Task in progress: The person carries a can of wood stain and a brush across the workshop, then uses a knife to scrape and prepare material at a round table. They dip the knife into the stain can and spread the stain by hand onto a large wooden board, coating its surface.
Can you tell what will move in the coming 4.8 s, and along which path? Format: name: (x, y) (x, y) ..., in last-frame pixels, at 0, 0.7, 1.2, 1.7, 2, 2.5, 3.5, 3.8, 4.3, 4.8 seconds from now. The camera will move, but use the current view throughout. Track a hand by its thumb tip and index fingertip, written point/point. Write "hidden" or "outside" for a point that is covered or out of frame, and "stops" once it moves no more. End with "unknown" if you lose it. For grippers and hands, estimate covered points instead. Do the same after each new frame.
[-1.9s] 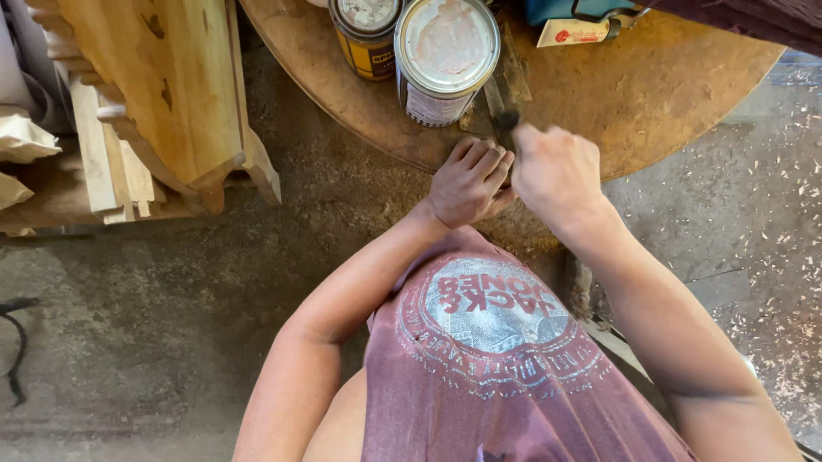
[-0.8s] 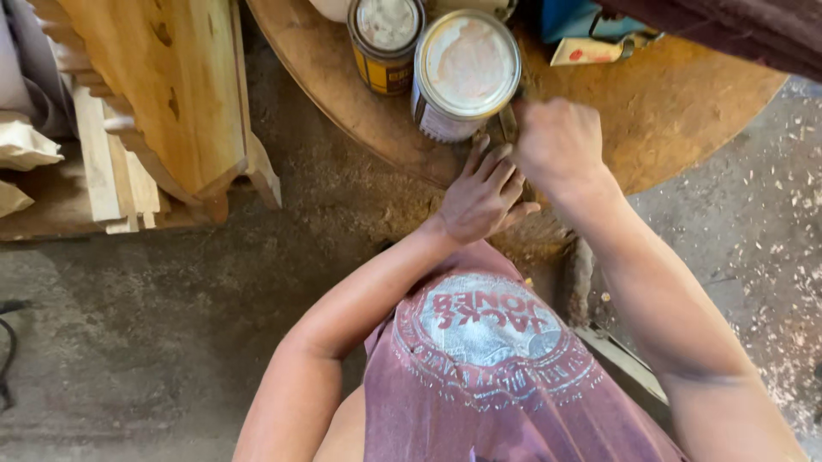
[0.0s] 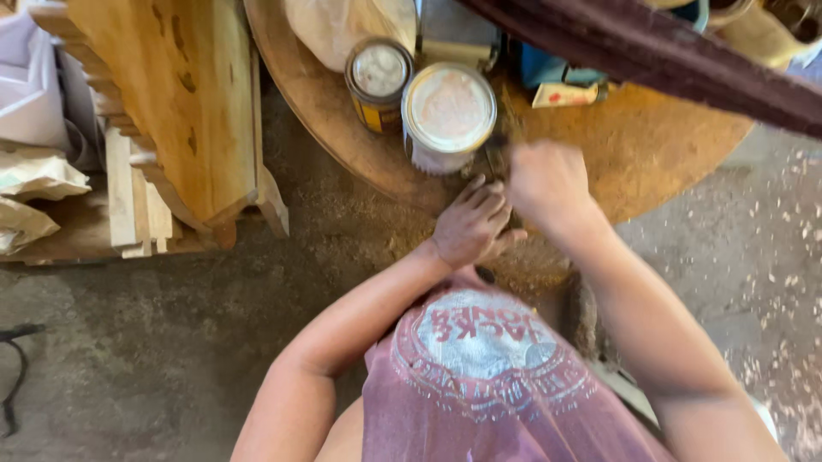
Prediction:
teal-handled metal scraper: (503, 144) (503, 127) (503, 138) (502, 150) (498, 150) (499, 140) hidden hidden hidden (496, 130)
right hand: (513, 162)/(514, 159) (510, 147)/(512, 150) (508, 140)/(502, 133) (516, 156)/(511, 150) (510, 159)/(499, 152) (518, 157)/(504, 148) (519, 143)/(518, 143) (514, 139)/(520, 141) (518, 137)/(518, 139) (511, 136)/(514, 140)

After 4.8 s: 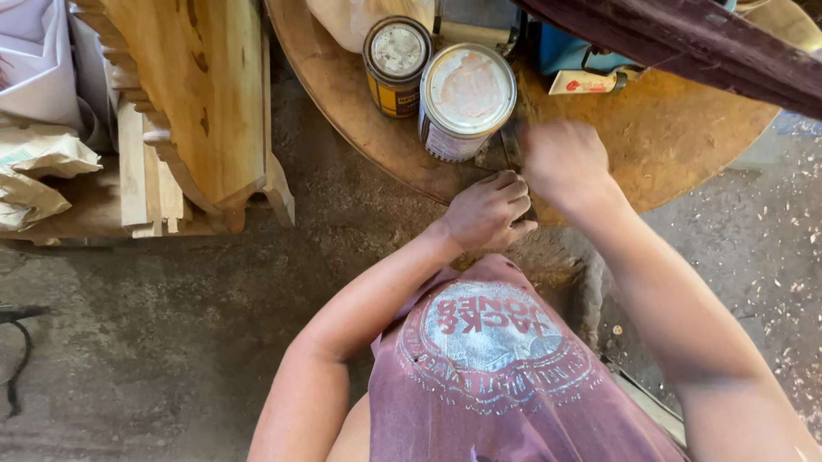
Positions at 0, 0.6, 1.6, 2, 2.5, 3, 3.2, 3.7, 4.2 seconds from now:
knife with dark handle: (512, 157) (508, 153) (510, 153) (511, 158) (511, 157) (513, 164) (513, 157) (501, 142) (492, 152)
teal-handled metal scraper: (512, 131) (510, 126) (514, 146) (530, 179) (522, 165) (519, 152) (524, 158) (526, 162) (527, 166)
left hand: (529, 229)/(520, 207) (530, 223)/(523, 201) (528, 226)/(517, 209) (527, 224)/(518, 211) (525, 224)/(520, 209) (529, 224)/(520, 210) (529, 221)/(521, 208) (528, 226)/(533, 186) (498, 211)/(504, 194)
right hand: (527, 138)/(531, 142) (528, 156)/(528, 156) (528, 175)/(518, 158) (530, 208)/(534, 177) (538, 192)/(529, 172) (539, 190)/(541, 188) (533, 180)/(532, 171) (521, 136)/(519, 133) (550, 187)/(538, 166)

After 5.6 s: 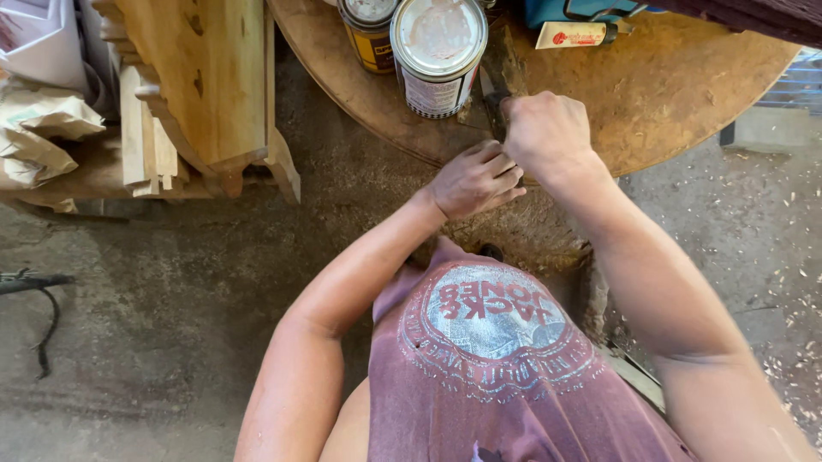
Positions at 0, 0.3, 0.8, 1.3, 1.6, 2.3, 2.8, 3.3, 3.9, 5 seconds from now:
teal-handled metal scraper: (498, 100) (494, 84) (503, 105) (505, 102) (500, 96) (512, 107) (505, 100) (501, 83) (502, 88) hidden
right hand: (522, 133)/(519, 130) (524, 118)/(521, 115) (519, 127)/(516, 122) (518, 121)/(520, 120) (515, 110)/(521, 107) (529, 126)/(526, 115) (528, 119)/(512, 99) (524, 104)/(510, 87) (523, 116)/(506, 93) (525, 115)/(510, 104)

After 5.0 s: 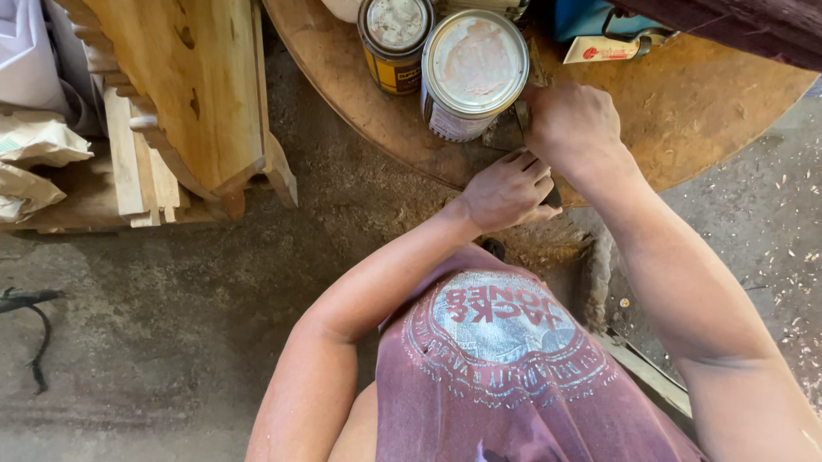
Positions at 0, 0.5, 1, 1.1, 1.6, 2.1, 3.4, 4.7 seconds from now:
knife with dark handle: (523, 123) (533, 129) (530, 123) (533, 130) (533, 125) (530, 125) (478, 128) (466, 142)
teal-handled metal scraper: hidden (533, 101) (531, 99) (531, 100) (532, 104) (527, 100) (591, 124) (514, 105)
left hand: (554, 215)/(535, 187) (559, 213)/(549, 173) (562, 213)/(559, 170) (562, 212)/(560, 169) (560, 211)/(551, 172) (557, 209)/(540, 177) (451, 172)/(449, 152) (464, 163)/(452, 145)
right hand: (546, 123)/(529, 110) (553, 122)/(541, 108) (543, 110)/(549, 117) (544, 114)/(547, 120) (550, 118)/(543, 108) (545, 118)/(532, 104) (550, 130)/(563, 122) (491, 115)/(491, 109)

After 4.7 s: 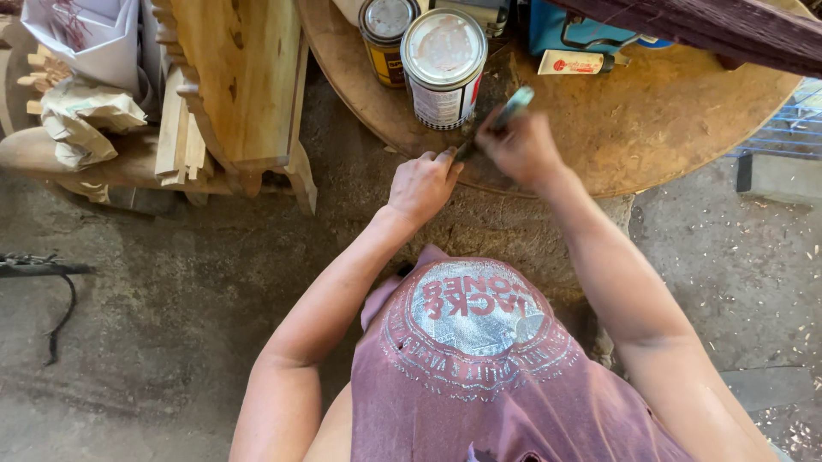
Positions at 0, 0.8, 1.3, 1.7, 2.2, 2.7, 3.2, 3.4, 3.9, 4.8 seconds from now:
knife with dark handle: (465, 148) (477, 149) (468, 154) (462, 159) (468, 154) (479, 145) (471, 155) (470, 152) (472, 149) (377, 198)
teal-handled metal scraper: (506, 113) (519, 102) (509, 101) (478, 133) (494, 115) (525, 96) (517, 117) (503, 129) (560, 77) (519, 111)
left hand: (461, 166)/(453, 151) (466, 169)/(454, 163) (464, 169)/(451, 159) (466, 171)/(454, 159) (470, 169)/(456, 159) (452, 177)/(460, 169) (453, 182)/(459, 174) (453, 184)/(460, 175) (446, 182)/(446, 174) (375, 241)/(376, 242)
right hand: (485, 120)/(485, 115) (481, 124)/(485, 117) (477, 126)/(482, 127) (468, 130)/(472, 126) (460, 125)/(464, 119) (493, 118)/(494, 113) (494, 130)/(496, 127) (498, 125)/(503, 121) (531, 103)/(539, 102) (435, 203)/(435, 186)

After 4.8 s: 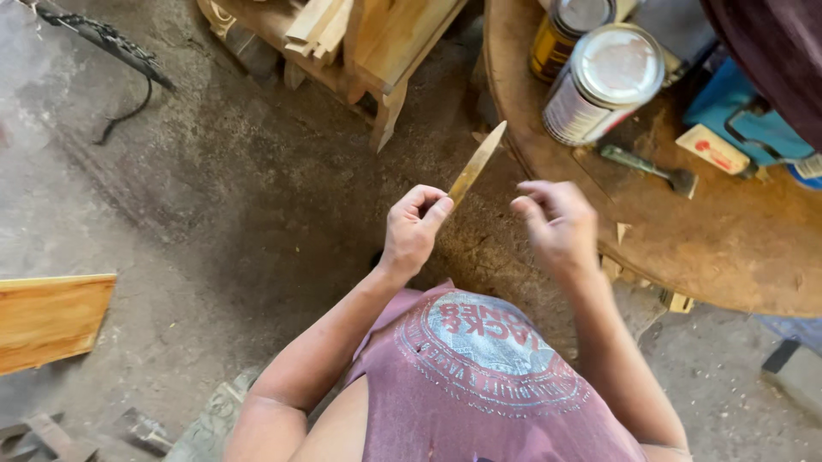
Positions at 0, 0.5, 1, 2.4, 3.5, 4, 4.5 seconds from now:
knife with dark handle: (473, 169) (516, 43) (352, 123) (38, 101) outside outside outside
left hand: (447, 204)/(447, 206) (324, 181)/(323, 206) (326, 183)/(314, 165) outside outside outside outside
right hand: (520, 204)/(528, 189) (531, 84)/(521, 79) (363, 143)/(364, 126) (38, 98)/(53, 97) outside outside outside

